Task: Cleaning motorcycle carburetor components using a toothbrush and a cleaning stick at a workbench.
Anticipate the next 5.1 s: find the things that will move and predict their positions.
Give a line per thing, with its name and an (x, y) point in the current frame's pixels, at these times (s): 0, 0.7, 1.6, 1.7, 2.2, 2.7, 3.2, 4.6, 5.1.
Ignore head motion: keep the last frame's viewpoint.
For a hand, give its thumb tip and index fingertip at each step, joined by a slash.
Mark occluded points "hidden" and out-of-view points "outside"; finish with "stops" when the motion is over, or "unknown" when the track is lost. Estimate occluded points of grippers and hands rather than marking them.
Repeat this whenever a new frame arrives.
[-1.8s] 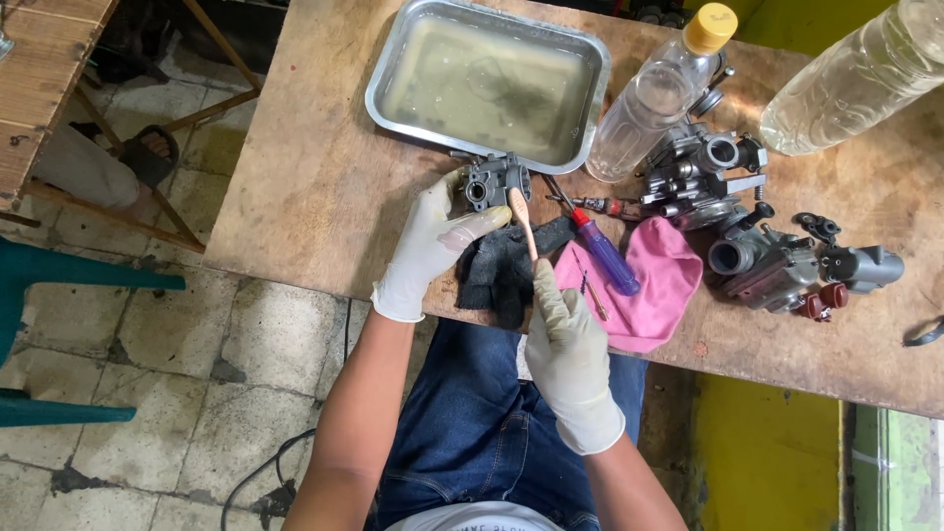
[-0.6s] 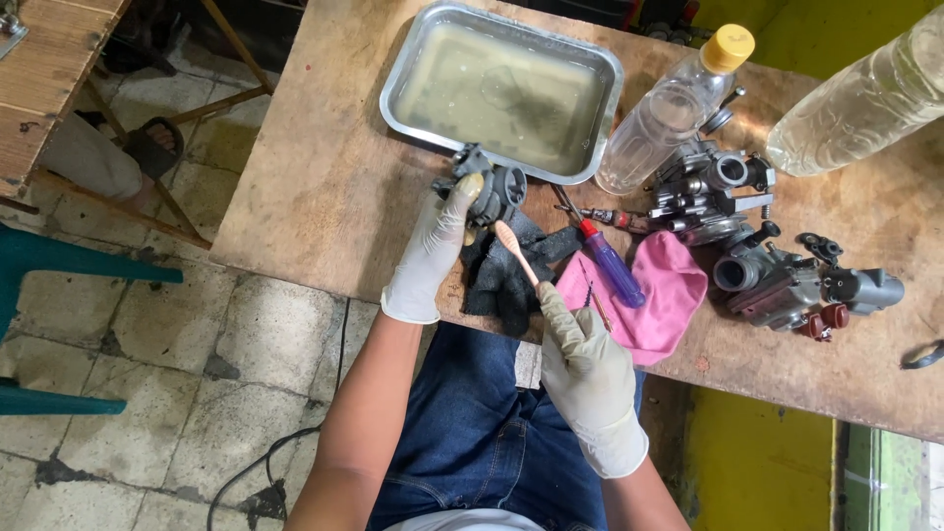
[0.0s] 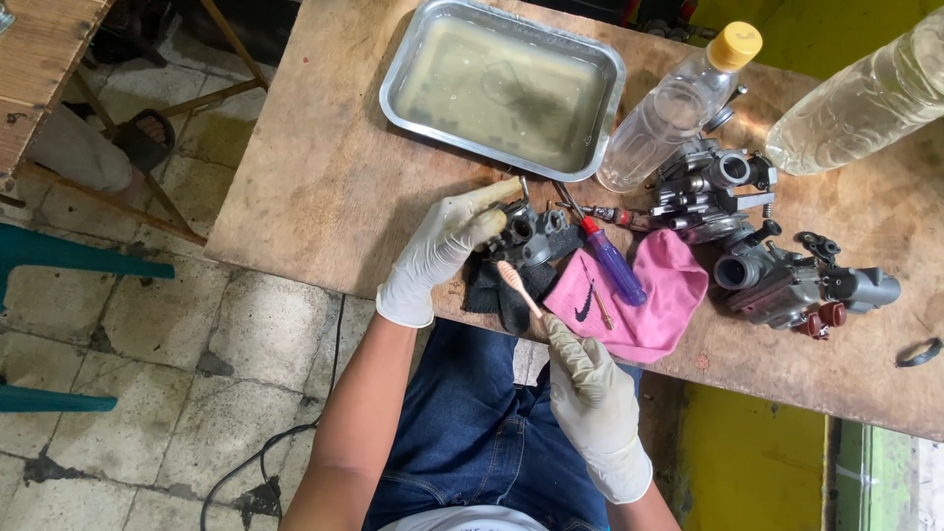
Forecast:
small dark carburetor body: (531, 233) (548, 211) (555, 206) (554, 207) (554, 207) (551, 209) (553, 205) (569, 217) (546, 204)
pink toothbrush: (537, 311) (587, 284) (616, 218) (606, 226) (605, 219) (600, 234) (637, 221) (628, 237) (616, 261)
left hand: (498, 215)/(519, 179) (553, 251)/(531, 183) (558, 248)/(532, 201) (560, 248)/(533, 203) (554, 251)/(532, 201) (555, 248)/(530, 202) (552, 246)/(525, 200) (559, 252)/(545, 206) (548, 233)/(515, 201)
right hand: (558, 358)/(555, 325) (601, 334)/(603, 301) (630, 270)/(625, 229) (621, 280)/(614, 239) (621, 266)/(612, 223) (617, 283)/(608, 240) (646, 273)/(644, 229) (645, 291)/(642, 247) (627, 293)/(621, 273)

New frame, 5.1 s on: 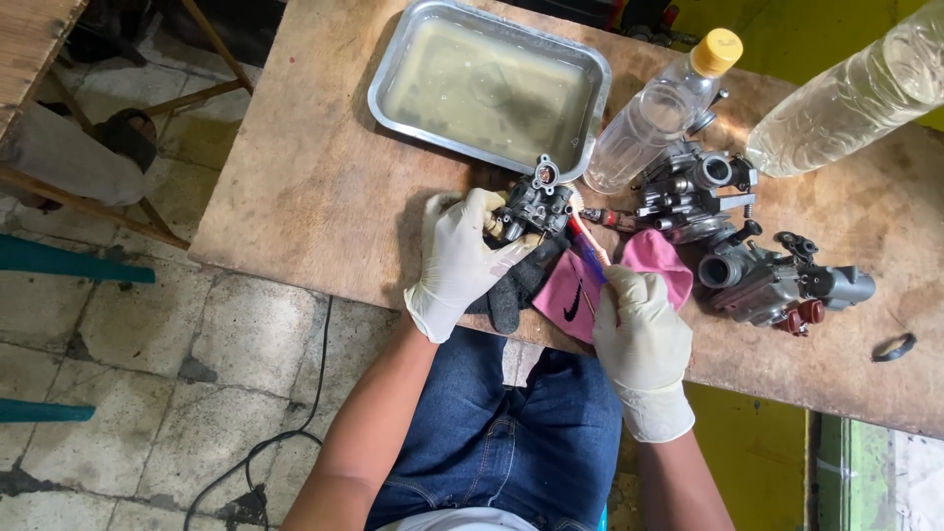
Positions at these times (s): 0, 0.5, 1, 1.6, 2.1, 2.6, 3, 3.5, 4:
small dark carburetor body: (534, 205) (514, 192) (513, 192) (515, 196) (518, 203) (524, 228) stops
pink toothbrush: (603, 261) (602, 233) (573, 218) stops
thin cleaning stick: (588, 302) (588, 302) (588, 302) (591, 300) hidden hidden hidden hidden (609, 292)
left hand: (536, 234)/(503, 202) (516, 223)/(480, 205) (515, 222)/(479, 203) (513, 222)/(480, 201) (505, 224)/(479, 202) (512, 249)/(488, 224) (514, 244)/(499, 222) (501, 239)/(496, 218) (509, 239)/(502, 215)
right hand: (614, 292)/(608, 272) (618, 275)/(613, 268) (621, 271)/(618, 251) (593, 312)/(600, 310) (599, 310)/(601, 323) (602, 315)/(603, 324) (628, 319)/(618, 301) (612, 310)/(606, 291) (586, 301)/(580, 286)

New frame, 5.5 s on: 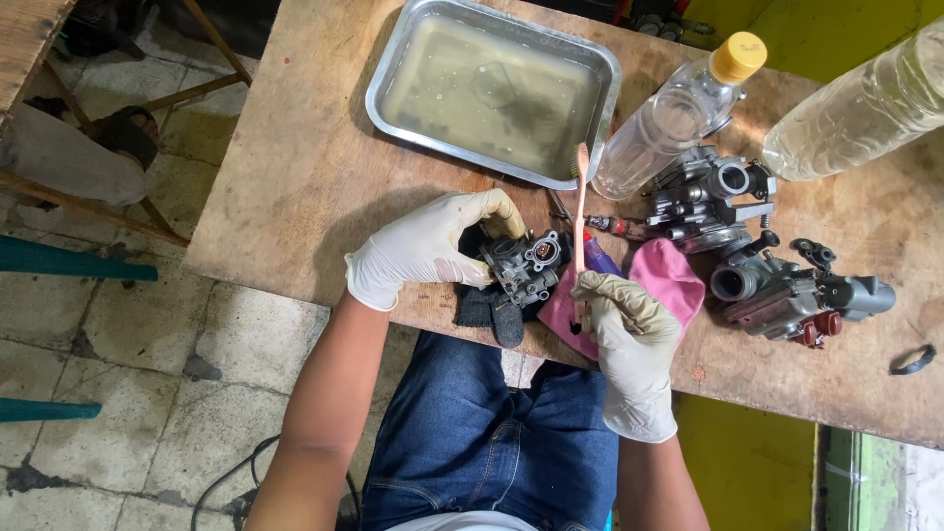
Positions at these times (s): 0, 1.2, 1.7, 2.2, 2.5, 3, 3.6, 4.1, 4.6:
small dark carburetor body: (524, 267) (540, 272) stops
thin cleaning stick: (608, 307) (612, 297) (584, 315) (588, 305) (587, 303) (586, 301) (584, 304) (586, 301) (612, 273)
left hand: (502, 282)/(518, 235) (516, 290)/(542, 249) (521, 289)/(545, 249) (524, 283)/(541, 244) (525, 284)/(540, 246) (534, 281)/(546, 243) (535, 287)/(545, 246) stops
right hand: (592, 290)/(580, 289) (581, 283)/(590, 269) (578, 298)/(569, 287) (587, 284)/(579, 277) (585, 282)/(576, 272) (584, 276)/(575, 266) (582, 280)/(576, 268) (585, 276)/(577, 262) (579, 266)/(573, 252)

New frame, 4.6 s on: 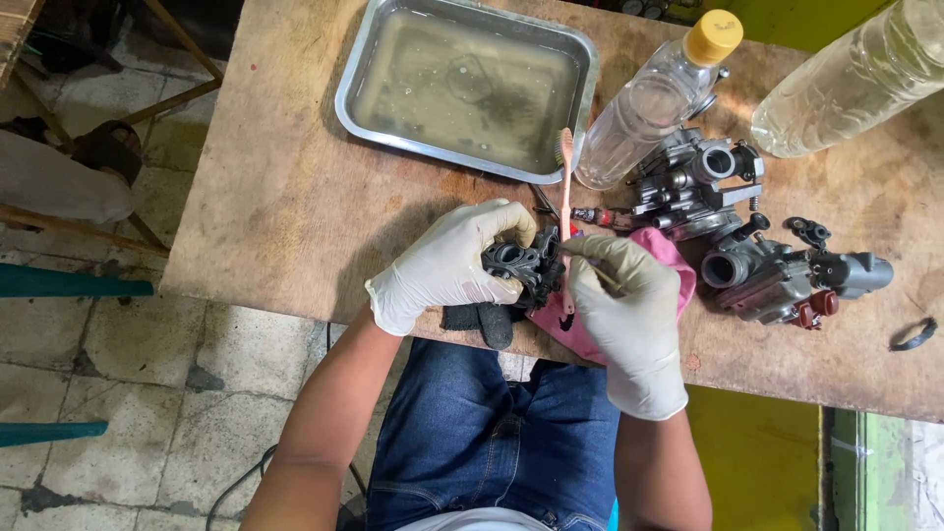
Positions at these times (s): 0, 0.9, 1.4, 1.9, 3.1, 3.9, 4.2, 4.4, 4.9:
thin cleaning stick: (596, 268) (602, 250) (598, 257) (594, 225) (600, 226) (605, 235) (601, 245) (604, 251) (586, 264)
right hand: (562, 263)/(555, 249) (568, 235)/(574, 223) (569, 245)/(566, 234) (569, 232)/(574, 188) (568, 231)/(594, 214) (568, 233)/(599, 231) (564, 241)/(594, 246) (551, 253)/(582, 257) (553, 257)/(568, 257)

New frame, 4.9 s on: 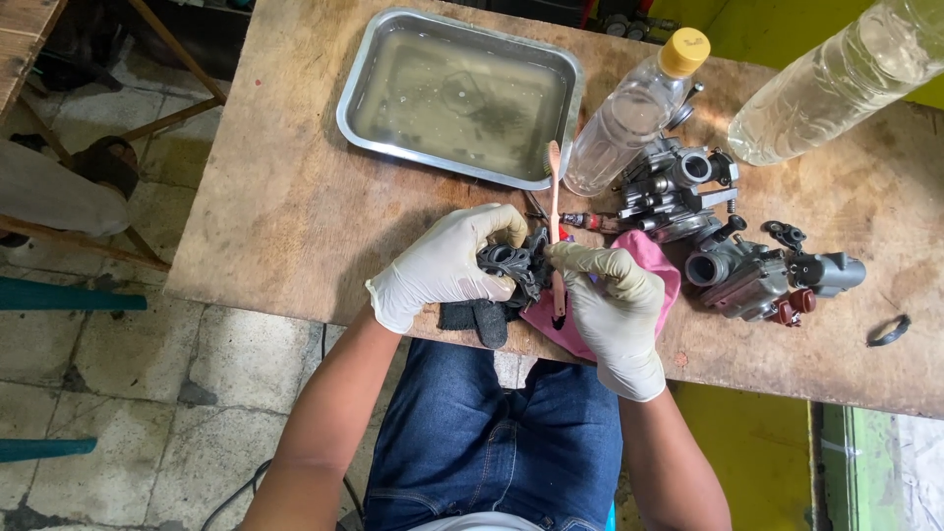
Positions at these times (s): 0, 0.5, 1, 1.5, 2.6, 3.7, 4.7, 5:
thin cleaning stick: (575, 263) (581, 269) (585, 262) (583, 270) (578, 285) (582, 279) stops

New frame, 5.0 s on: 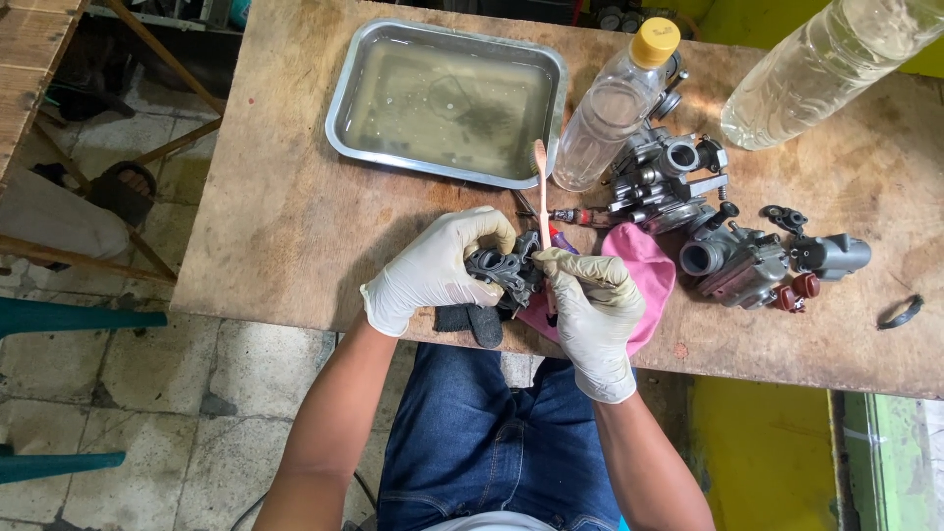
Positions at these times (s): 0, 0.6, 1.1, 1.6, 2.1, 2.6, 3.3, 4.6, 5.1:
small dark carburetor body: (504, 270) (505, 270) (506, 272) (503, 278) (503, 284) (506, 287) (506, 287) (503, 285) (493, 310)
thin cleaning stick: (571, 274) (571, 277) (572, 278) (574, 286) (566, 292) (570, 200) (538, 169) (562, 307) (509, 368)
left hand: (505, 297)/(509, 256) (504, 298)/(508, 256) (504, 299)/(510, 257) (492, 304)/(497, 271) (493, 298)/(495, 270) (491, 297)/(497, 270) (485, 291)/(498, 269) (488, 300)/(500, 273) (477, 330)/(481, 312)
right hand: (539, 265)/(552, 264) (543, 267)/(558, 269) (543, 271)/(556, 272) (551, 276)/(566, 280) (536, 285)/(552, 291) (560, 205)/(556, 193) (525, 170)/(517, 172) (540, 304)/(534, 298) (504, 409)/(497, 396)

